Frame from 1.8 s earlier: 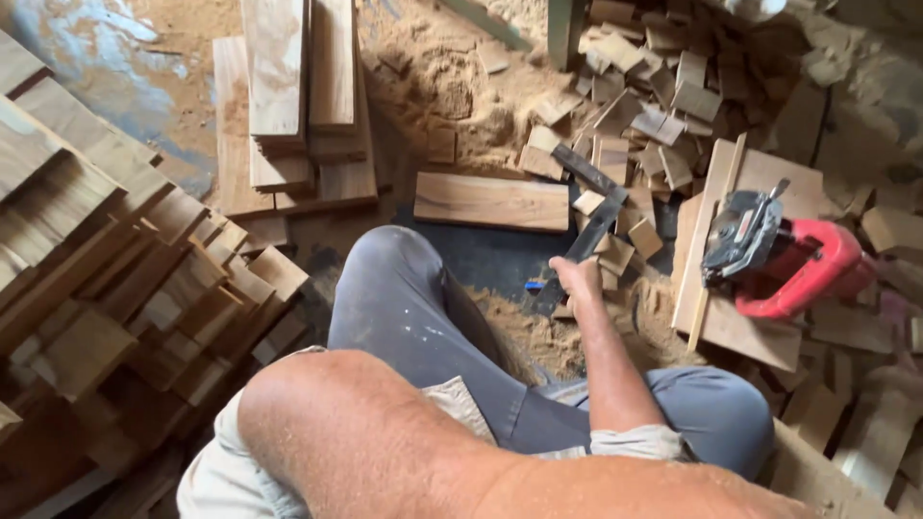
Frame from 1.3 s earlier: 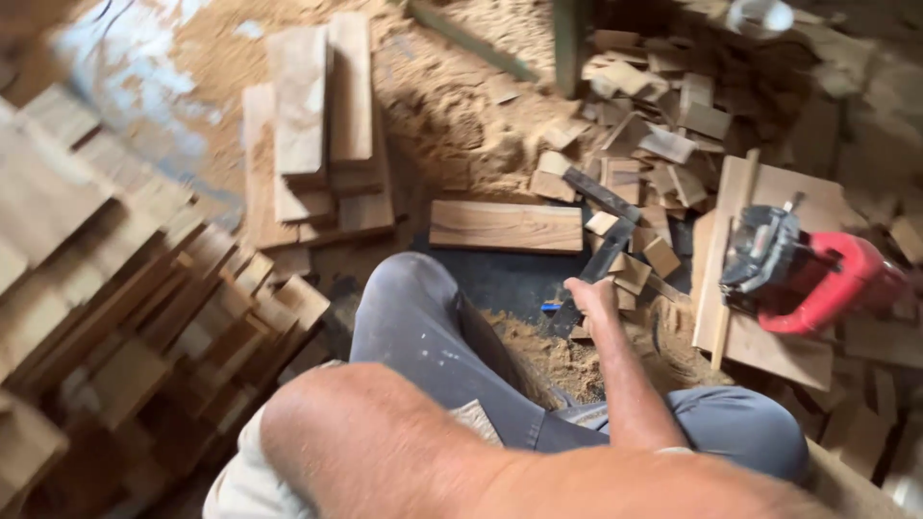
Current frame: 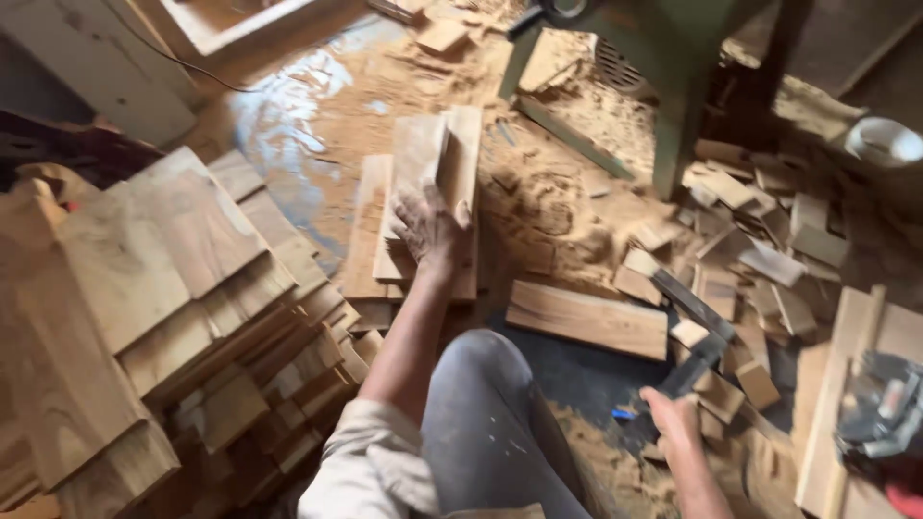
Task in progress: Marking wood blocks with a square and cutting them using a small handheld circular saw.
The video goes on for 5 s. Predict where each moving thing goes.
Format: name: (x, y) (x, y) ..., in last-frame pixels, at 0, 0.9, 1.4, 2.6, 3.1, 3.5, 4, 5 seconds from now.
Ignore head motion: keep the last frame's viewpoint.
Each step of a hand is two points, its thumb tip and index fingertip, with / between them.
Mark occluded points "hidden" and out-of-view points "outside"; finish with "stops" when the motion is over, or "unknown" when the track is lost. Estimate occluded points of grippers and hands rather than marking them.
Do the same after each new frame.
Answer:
metal try square: (695, 360) (770, 330) (721, 334) (626, 347) (629, 346) (625, 342) stops
red circular saw with wooden base plate: (883, 421) (883, 421) (883, 421) (910, 436) (785, 375) (701, 367) (690, 360) (686, 351)
wooden plank: (415, 176) (606, 262) (597, 306) (607, 298) (610, 298) (602, 293) (597, 292) (594, 289)
left hand: (465, 209)/(427, 182) (559, 310)/(549, 253) (548, 293)/(565, 262) (631, 294)/(607, 269) (630, 292)/(608, 268) (627, 285)/(602, 267) (622, 281)/(596, 267) (621, 280)/(593, 267)
right hand: (644, 392)/(651, 398) (693, 373)/(704, 375) (666, 403)/(678, 400) outside (827, 388)/(828, 389) (726, 385)/(721, 390) (720, 383)/(715, 393) (720, 371)/(722, 367)

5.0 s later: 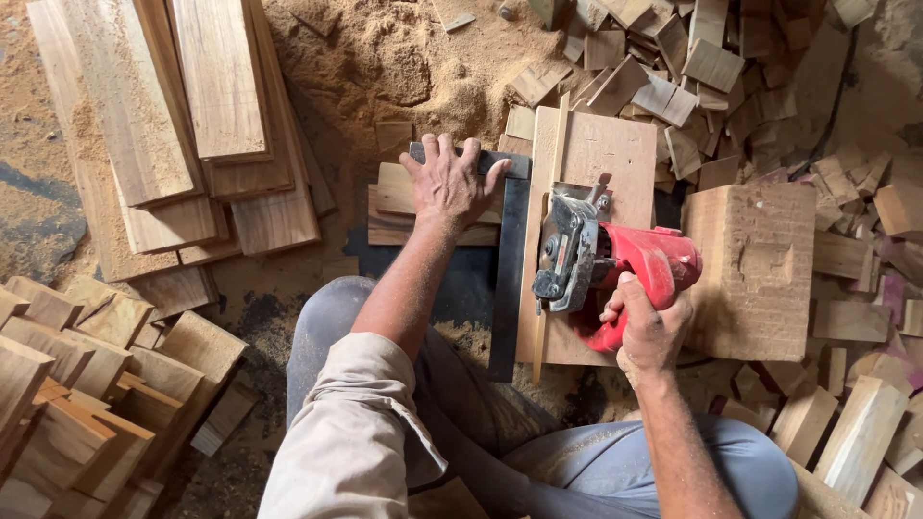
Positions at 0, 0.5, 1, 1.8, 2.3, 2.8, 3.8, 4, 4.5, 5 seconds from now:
metal try square: (512, 238) (513, 239) (514, 238) (514, 236) (515, 233) (508, 242) (508, 239) (508, 238) (545, 229) (637, 222)
red circular saw with wooden base plate: (588, 252) (589, 249) (590, 240) (592, 210) (607, 174) (764, 268) (770, 253) stops
small wood offcut: hidden hidden hidden hidden hidden (561, 207) (556, 208) outside hidden hidden
left hand: (504, 163)/(468, 148) (506, 164)/(468, 150) (505, 164)/(468, 152) (506, 162)/(469, 151) (508, 158)/(472, 148) (505, 165)/(470, 145) (499, 160)/(467, 146) (498, 159)/(467, 146) (477, 226)/(481, 166) (471, 232)/(475, 192)
right hand: (627, 276)/(628, 268) (628, 273)/(628, 269) (630, 259)/(628, 257) (634, 221)/(630, 225) (651, 174)/(651, 169) (826, 274)/(828, 267) (574, 185)/(604, 153) (571, 194)/(664, 143) (518, 286)/(527, 287) (582, 282)/(586, 280)

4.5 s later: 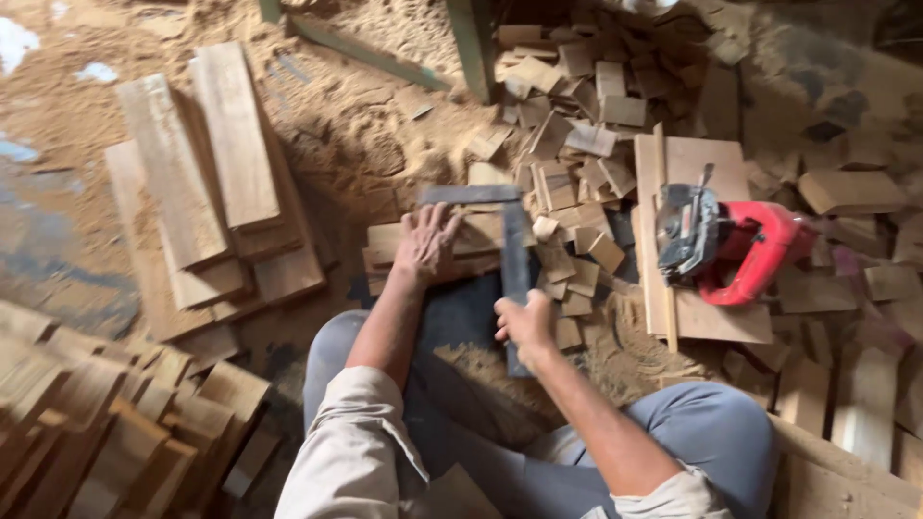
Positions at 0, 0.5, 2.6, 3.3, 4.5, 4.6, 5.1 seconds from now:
metal try square: (513, 252) (580, 228) (490, 266) (493, 271) (491, 264) stops
red circular saw with wooden base plate: (704, 241) (704, 241) (706, 239) (668, 243) (553, 265) stops
left hand: (459, 262)/(454, 213) (452, 265)/(452, 233) (471, 222)/(452, 191) (473, 220)/(447, 196) stops
right hand: (500, 304)/(509, 305) (548, 285)/(552, 284) (767, 231)/(785, 221) (701, 233)/(707, 226) (583, 271)/(580, 273) stops

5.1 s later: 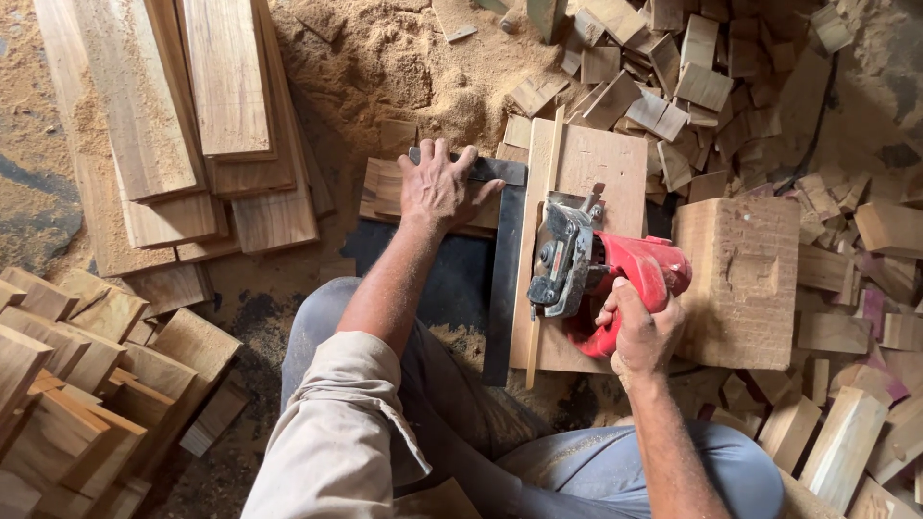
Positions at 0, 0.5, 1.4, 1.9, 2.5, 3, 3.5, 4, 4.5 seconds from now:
red circular saw with wooden base plate: (583, 261) (584, 257) (583, 242) (586, 228) (588, 205) (605, 181) (774, 281) (755, 273) (755, 272)
right hand: (622, 283)/(619, 277) (622, 278)/(620, 271) (625, 258)/(621, 259) (628, 245)/(624, 244) (632, 217)/(628, 216) (654, 180)/(655, 174) (835, 295)/(849, 275) (828, 279)/(833, 266) (564, 212)/(577, 223)

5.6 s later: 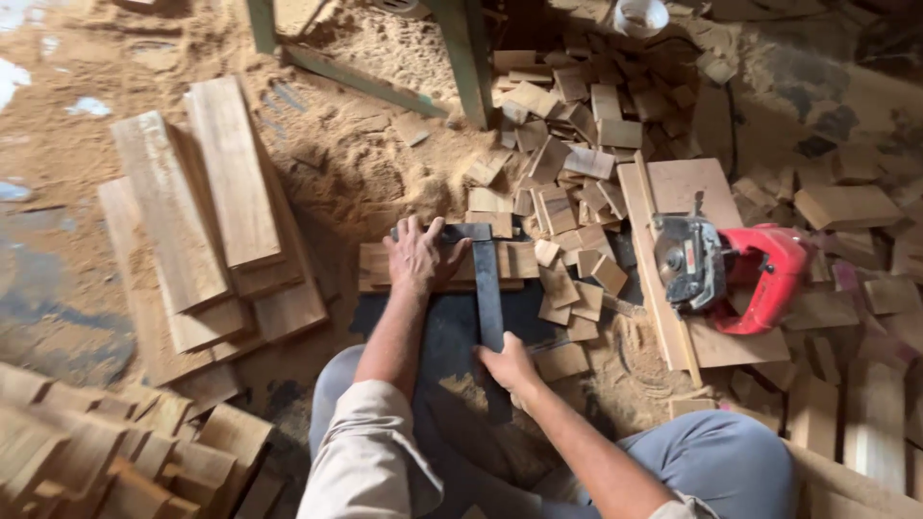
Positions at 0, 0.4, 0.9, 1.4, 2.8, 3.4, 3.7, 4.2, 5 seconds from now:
metal try square: (487, 291) (561, 257) (576, 263) (541, 280) (480, 298) (476, 296) stops
red circular saw with wooden base plate: (707, 265) (707, 265) (707, 265) (707, 265) (708, 270) (582, 290) (541, 296) (537, 296) (535, 290)
left hand: (467, 245)/(438, 223) (457, 291)/(447, 251) (469, 306)/(448, 236) (460, 305)/(447, 238) (465, 235)/(434, 230) (458, 227)/(433, 234) (455, 225)/(431, 236) (462, 233)/(431, 233) (447, 300)/(435, 222)
right hand: (480, 342)/(492, 341) (541, 317)/(546, 314) (550, 320)/(553, 318) (524, 334)/(528, 328) (759, 259)/(764, 248) (625, 290)/(627, 273) (572, 304)/(573, 301) (568, 302)/(570, 303) (568, 296)/(568, 297)

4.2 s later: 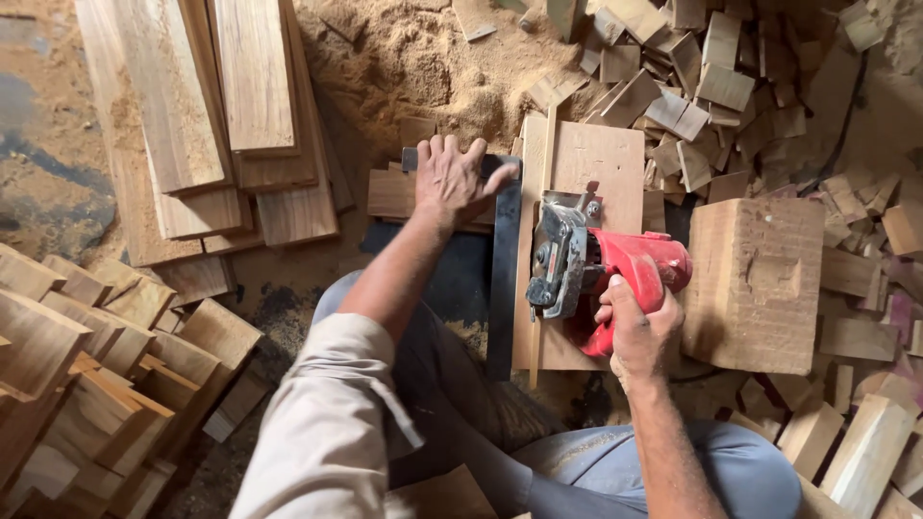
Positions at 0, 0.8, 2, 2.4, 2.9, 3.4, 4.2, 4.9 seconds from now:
red circular saw with wooden base plate: (580, 259) (579, 252) (577, 240) (577, 238) (576, 231) (573, 218) (572, 194) (587, 169)
wooden plank: (461, 196) (459, 198) (456, 196) (458, 195) (458, 195) (453, 194) (444, 191) (441, 192)
left hand: (508, 163)/(471, 153) (472, 235)/(479, 141) (465, 226)/(478, 140) (468, 236)/(477, 142) (467, 237)/(477, 143) (467, 233)/(475, 142) stops
right hand: (616, 276)/(615, 276) (618, 269)/(616, 270) (617, 261)/(615, 262) (618, 258)/(615, 260) (618, 250)/(615, 249) (615, 236)/(616, 232) (619, 207)/(616, 207) (640, 160)/(642, 150)

